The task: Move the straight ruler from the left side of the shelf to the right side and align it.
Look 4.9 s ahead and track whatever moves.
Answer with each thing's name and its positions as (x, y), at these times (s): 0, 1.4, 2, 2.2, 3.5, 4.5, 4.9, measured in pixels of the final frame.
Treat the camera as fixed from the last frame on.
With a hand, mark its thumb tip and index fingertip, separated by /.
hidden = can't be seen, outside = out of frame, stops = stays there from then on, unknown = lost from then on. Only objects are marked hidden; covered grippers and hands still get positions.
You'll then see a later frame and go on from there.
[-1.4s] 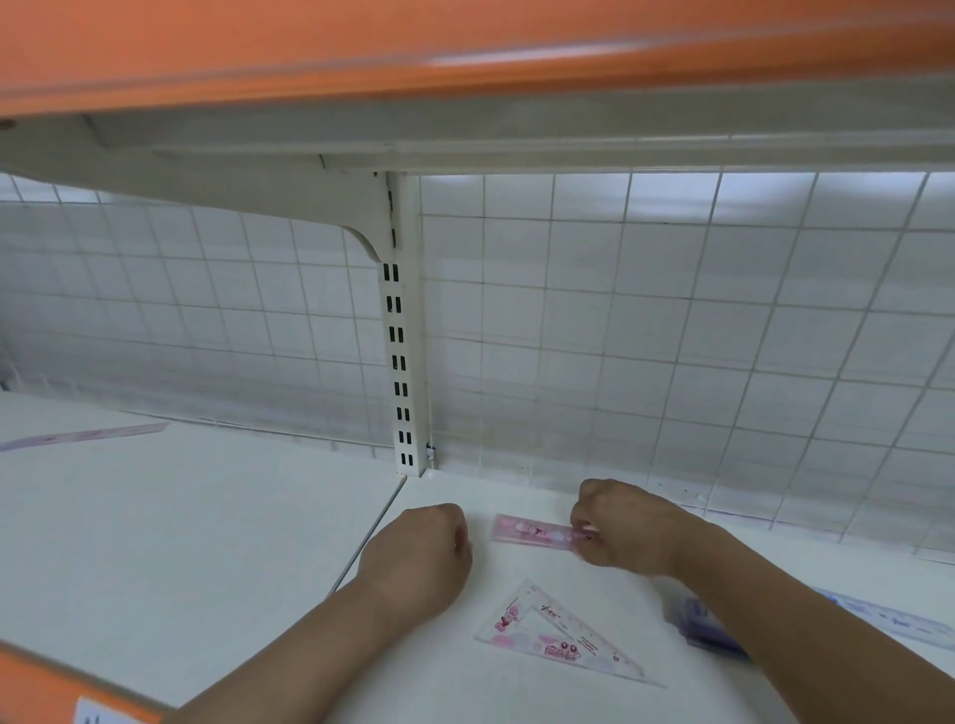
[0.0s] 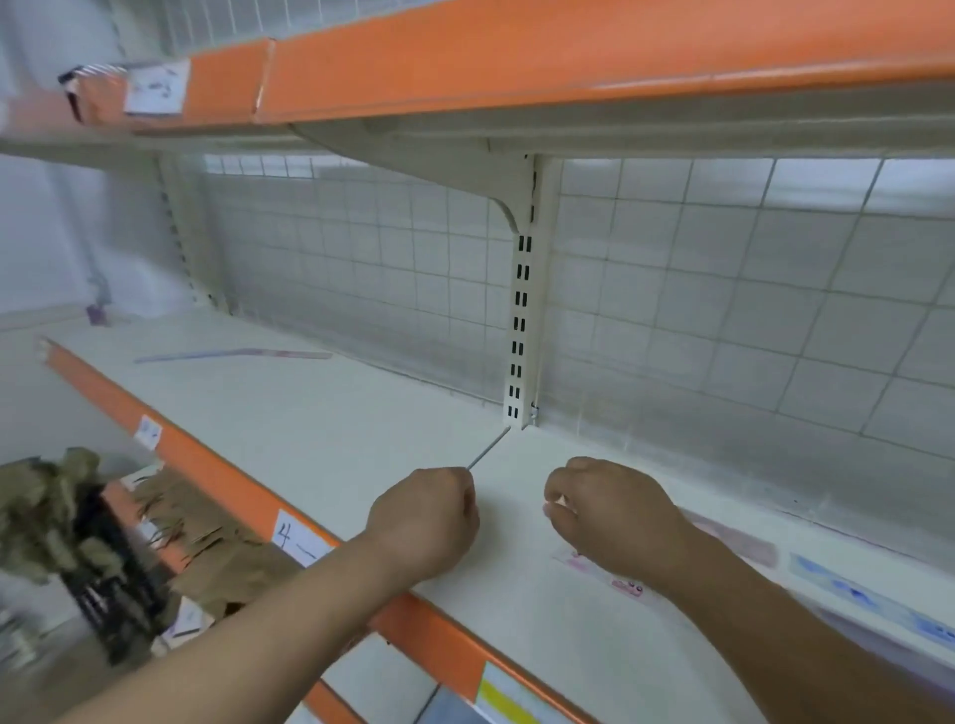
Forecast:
pink patterned straight ruler: (293, 354) (293, 354) (293, 354) (293, 354) (279, 366) (232, 347) (242, 374)
left hand: (460, 493)/(466, 501) (36, 415)/(41, 425) (132, 341)/(137, 349) (136, 335)/(139, 343) (148, 337)/(155, 345) (180, 351)/(184, 360) (196, 368)/(204, 378)
right hand: (542, 487)/(542, 489) (103, 404)/(119, 406) (178, 350)/(195, 353) (198, 352)/(212, 358) (277, 362)/(291, 364) (224, 356)/(235, 341) (238, 377)/(252, 357)

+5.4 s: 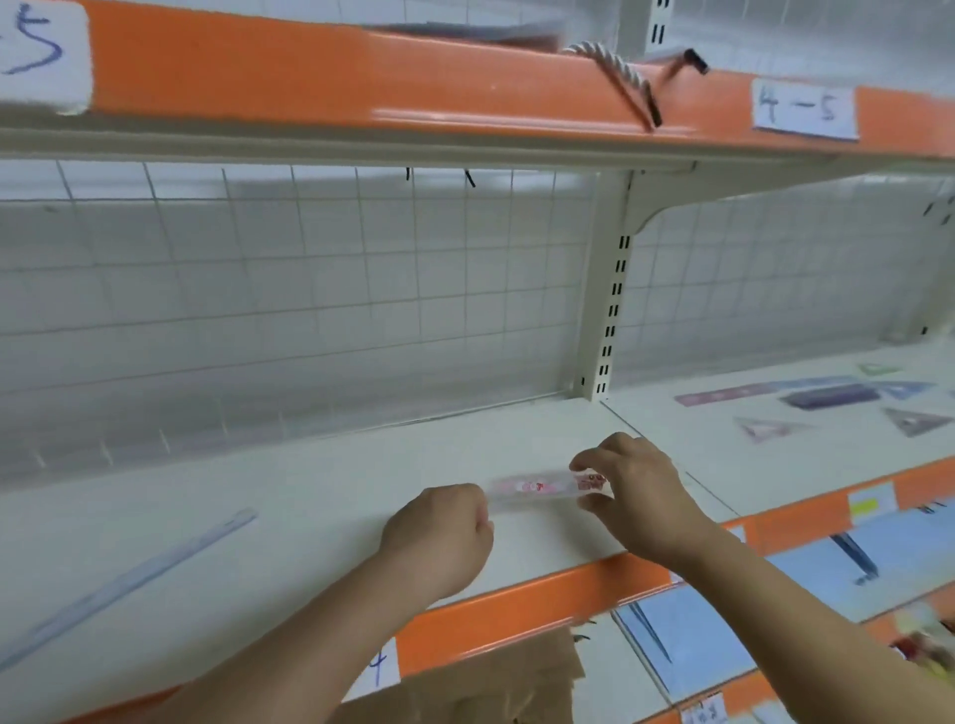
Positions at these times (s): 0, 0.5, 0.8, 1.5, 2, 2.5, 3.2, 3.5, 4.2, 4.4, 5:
pink patterned straight ruler: (543, 487) (766, 485) (794, 464) (757, 407) (728, 386) (728, 389) (770, 380) (791, 376) hidden hidden hidden
blue patterned straight ruler: (127, 584) (127, 584) (127, 584) (127, 584) (127, 584) (127, 584) (127, 584) (127, 584) (127, 584) (127, 584) (93, 608)
left hand: (486, 510)/(484, 521) (715, 503)/(712, 515) (743, 473)/(741, 486) (715, 411)/(707, 422) (700, 403)/(691, 416) (695, 402)/(696, 412) (697, 404)/(688, 416) (686, 423)/(676, 434) (429, 699)/(411, 721) outside outside
right hand: (575, 493)/(566, 457) (802, 494)/(775, 462) (830, 470)/(800, 442) (780, 407)/(752, 393) (735, 388)/(719, 381) (722, 398)/(704, 389) (711, 379)/(692, 371) (698, 402)/(679, 399) (460, 646)/(435, 644) outside (125, 584)/(142, 593)

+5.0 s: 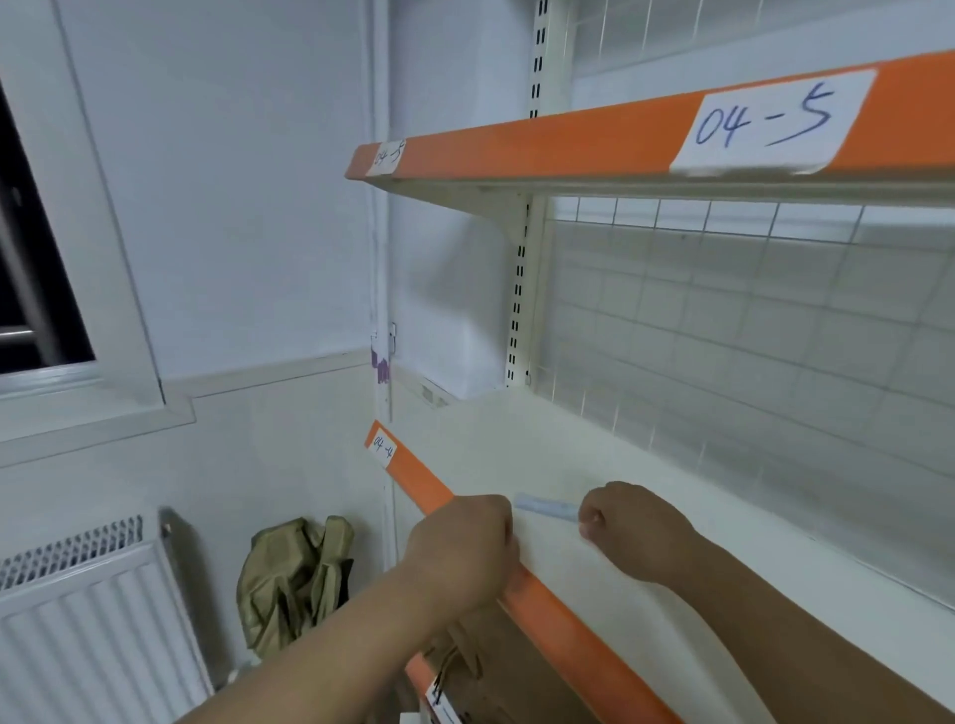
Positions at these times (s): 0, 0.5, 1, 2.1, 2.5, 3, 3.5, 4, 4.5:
blue patterned straight ruler: (558, 511) (569, 515) (637, 436) (642, 469) (561, 474) (581, 514) (685, 587) outside hidden
left hand: (507, 520)/(504, 527) (506, 475)/(501, 484) (588, 479)/(582, 463) (563, 478)/(556, 434) (522, 458)/(522, 441) (539, 505)/(547, 459) (586, 557)/(592, 539) outside unknown
right hand: (587, 518)/(590, 532) (585, 512)/(595, 518) (623, 394)/(596, 397) (596, 445)/(593, 454) (572, 475)/(579, 486) (590, 511)/(593, 486) (704, 608)/(713, 561) outside unknown

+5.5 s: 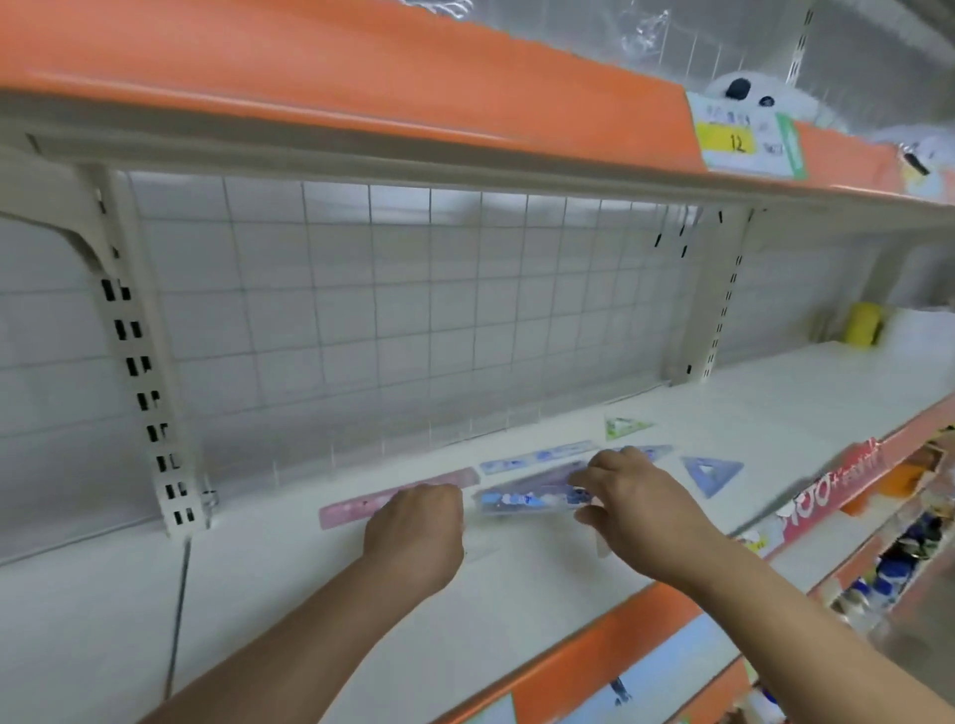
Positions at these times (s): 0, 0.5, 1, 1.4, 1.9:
blue patterned straight ruler: (534, 499) (523, 440) (543, 429) (524, 455) (518, 461)
left hand: (438, 521)/(451, 519) (450, 469)/(457, 474) (494, 453)/(491, 466) (477, 461)/(468, 473) (473, 471)/(462, 479)
right hand: (571, 502)/(561, 475) (551, 436)/(537, 422) (564, 426)/(555, 422) (545, 447)/(535, 440) (539, 448)/(527, 446)

